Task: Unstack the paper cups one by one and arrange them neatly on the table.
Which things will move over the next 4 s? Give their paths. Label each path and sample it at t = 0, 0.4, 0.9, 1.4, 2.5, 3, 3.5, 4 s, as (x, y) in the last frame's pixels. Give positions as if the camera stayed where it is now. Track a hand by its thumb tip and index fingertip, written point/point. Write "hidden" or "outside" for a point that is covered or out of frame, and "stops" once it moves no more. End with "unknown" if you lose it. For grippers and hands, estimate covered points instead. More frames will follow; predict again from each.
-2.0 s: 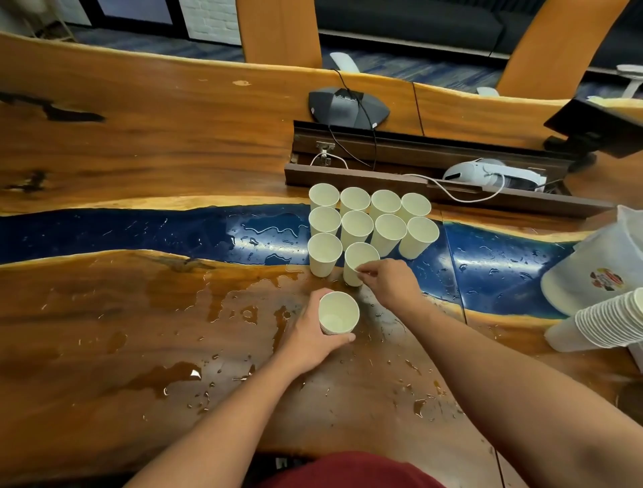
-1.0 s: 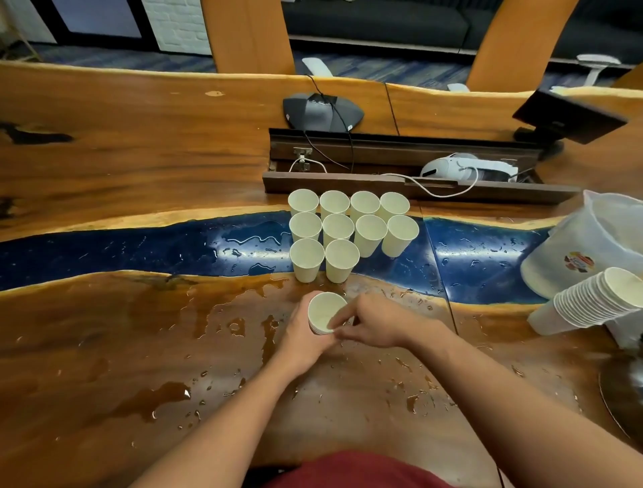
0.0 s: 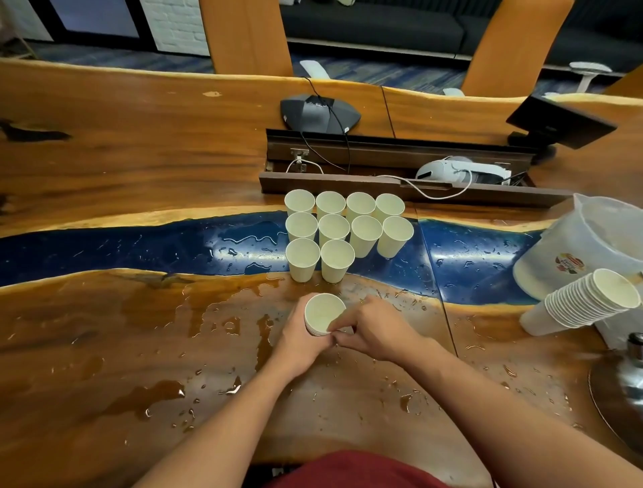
white paper cup: hidden hidden hidden hidden (374, 284) (368, 263) stops
short stack of paper cups: (325, 315) (325, 312) (325, 310) (326, 313) (330, 313) (330, 312) (338, 310) (348, 314)
left hand: (339, 338)/(322, 295) (345, 332)/(321, 293) (343, 332)/(324, 288) (342, 329)/(319, 289) (349, 328)/(321, 290) (348, 329)/(322, 289) (358, 330)/(336, 291) (369, 335)/(353, 295)
right hand: (333, 334)/(326, 329) (336, 325)/(330, 319) (335, 327)/(329, 321) (336, 329)/(327, 322) (379, 294)/(375, 289) (369, 271)/(366, 266) (363, 318)/(352, 316) (361, 328)/(353, 323)

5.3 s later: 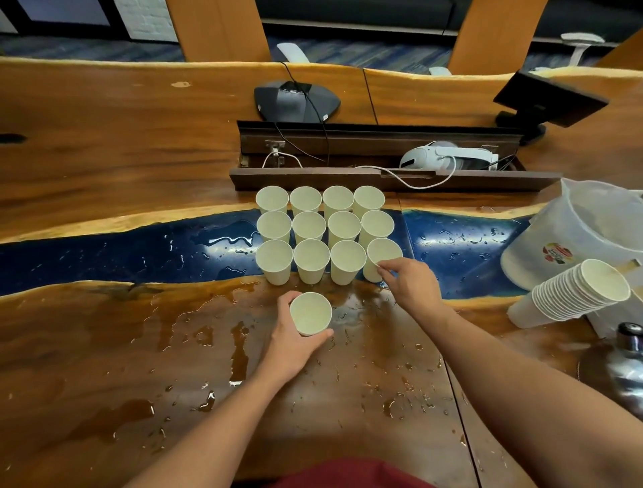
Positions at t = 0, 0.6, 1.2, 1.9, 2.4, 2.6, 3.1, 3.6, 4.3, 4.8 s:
white paper cup: hidden hidden hidden (300, 298) (281, 302) (279, 297) stops
short stack of paper cups: (310, 316) (309, 319) (290, 347) (271, 361) (265, 367) (263, 368) (279, 370) (293, 360) (304, 345) (308, 370)
left hand: (332, 332)/(300, 293) (330, 334)/(304, 297) (316, 338)/(293, 320) (294, 374)/(270, 334) (286, 385)/(262, 348) (284, 385)/(259, 349) (305, 365)/(283, 341) (316, 347)/(305, 335) (326, 349)/(316, 320) (328, 374)/(322, 342)
right hand: (380, 268)/(377, 265) (345, 311)/(333, 304) (312, 332)/(304, 334) (316, 302)/(309, 297) (291, 316)/(285, 309) (288, 312)/(281, 304) (291, 347)/(293, 363) (308, 329)/(312, 344) (320, 308)/(319, 316) (352, 276)/(347, 282)

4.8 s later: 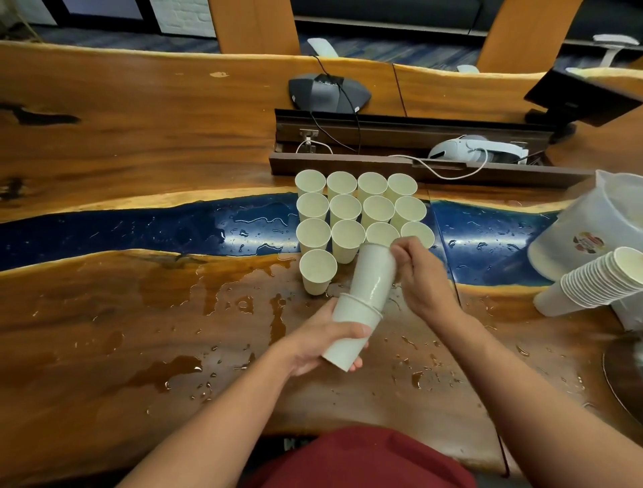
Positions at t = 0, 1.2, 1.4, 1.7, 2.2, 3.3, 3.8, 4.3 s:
white paper cup: (373, 275) (356, 268) stops
short stack of paper cups: (350, 333) (346, 319) (371, 310) (406, 297) (392, 275) stops
tall stack of paper cups: (593, 282) (593, 282) (593, 282) (593, 282) (593, 282) outside outside (498, 294)
left hand: (373, 334)/(362, 310) (364, 340)/(341, 299) (382, 333)/(365, 290) (381, 339)/(365, 296) (369, 327)/(359, 298) (538, 319)/(540, 300) (539, 332)/(523, 274) (441, 355)/(414, 304)
right hand: (394, 248)/(389, 255) (364, 304)/(364, 275) (367, 332)/(369, 282) (394, 312)/(409, 276) (382, 291)/(400, 259) (557, 294)/(594, 290) (524, 319)/(517, 290) (461, 307)/(450, 272)

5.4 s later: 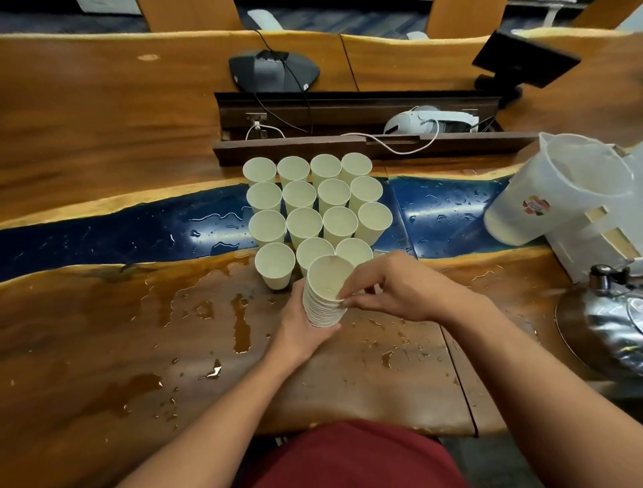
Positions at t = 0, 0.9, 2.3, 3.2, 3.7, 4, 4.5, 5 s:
tall stack of paper cups: (325, 297) (326, 299) (328, 293) (273, 322) (245, 335) (239, 332) (242, 357) (255, 392)
white paper cup: hidden (405, 222) hidden (384, 252) stops
white paper cup: hidden hidden hidden hidden hidden hidden (246, 297) (301, 311)
left hand: (344, 327)/(316, 279) (341, 331)/(314, 281) (341, 327)/(313, 278) (307, 348)/(280, 302) (297, 353)/(264, 304) (290, 349)/(257, 299) (289, 356)/(248, 310) (288, 378)/(230, 348)
right hand: (344, 304)/(337, 298) (415, 236)/(413, 230) (340, 270)/(332, 263) (297, 306)/(290, 308) (277, 322)/(265, 313) (267, 308)/(269, 309) (260, 316)/(262, 298) (313, 325)/(304, 319)

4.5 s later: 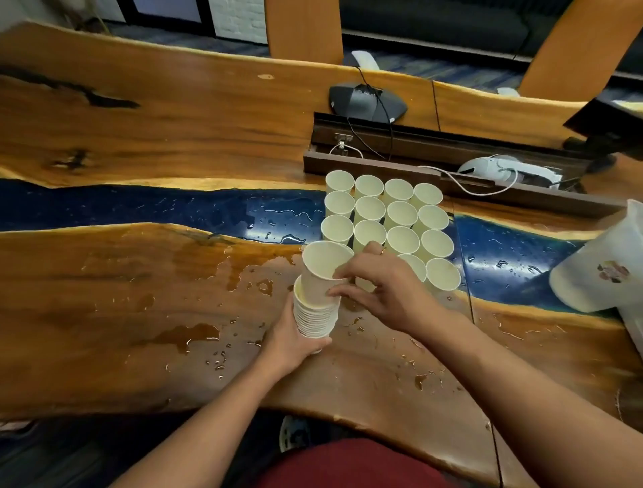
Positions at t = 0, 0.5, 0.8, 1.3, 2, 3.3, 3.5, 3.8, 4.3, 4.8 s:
tall stack of paper cups: (315, 313) (302, 328) (310, 332) (312, 330) (334, 336) (338, 339) stops
white paper cup: (323, 271) (358, 304) (344, 310) (335, 289) stops
white paper cup: hidden hidden hidden hidden hidden (388, 313) (381, 312) (374, 302) stops
left hand: (335, 343)/(307, 293) (329, 361)/(286, 321) (329, 363)/(293, 316) (328, 359)/(297, 315) (352, 365)/(325, 320) (347, 373)/(325, 317) (348, 372)/(325, 316) (349, 373)/(325, 316) (349, 371)/(326, 317) (352, 369)/(333, 318)
right hand: (332, 289)/(334, 277) (365, 318)/(358, 311) (350, 325)/(345, 320) (346, 309)/(335, 292) (355, 362)/(339, 353) (392, 331)/(387, 325) (385, 332)/(379, 324) (378, 321)/(372, 314) (372, 314)/(371, 285) (348, 360)/(339, 355)

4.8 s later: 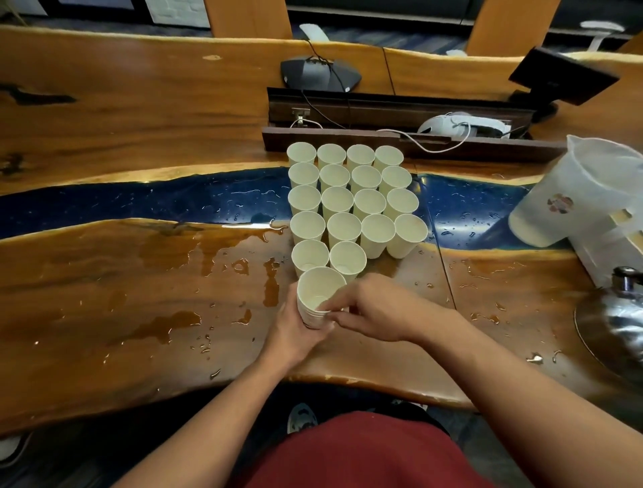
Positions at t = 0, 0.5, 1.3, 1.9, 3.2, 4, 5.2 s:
tall stack of paper cups: (320, 299) (320, 301) (318, 310) (332, 307) (360, 302) stops
white paper cup: hidden (323, 287) (325, 286) (396, 267) (387, 262) stops
white paper cup: hidden hidden hidden hidden hidden (434, 234) (423, 267)
left hand: (336, 326)/(310, 282) (337, 325)/(311, 284) (338, 329)/(312, 286) (345, 337)/(321, 291) (368, 332)/(354, 286) stops
right hand: (328, 313)/(319, 313) (330, 311)/(323, 305) (327, 313)/(341, 304) (400, 278)/(399, 273) (375, 318)/(360, 310) (438, 251)/(433, 244) (416, 270)/(423, 238)

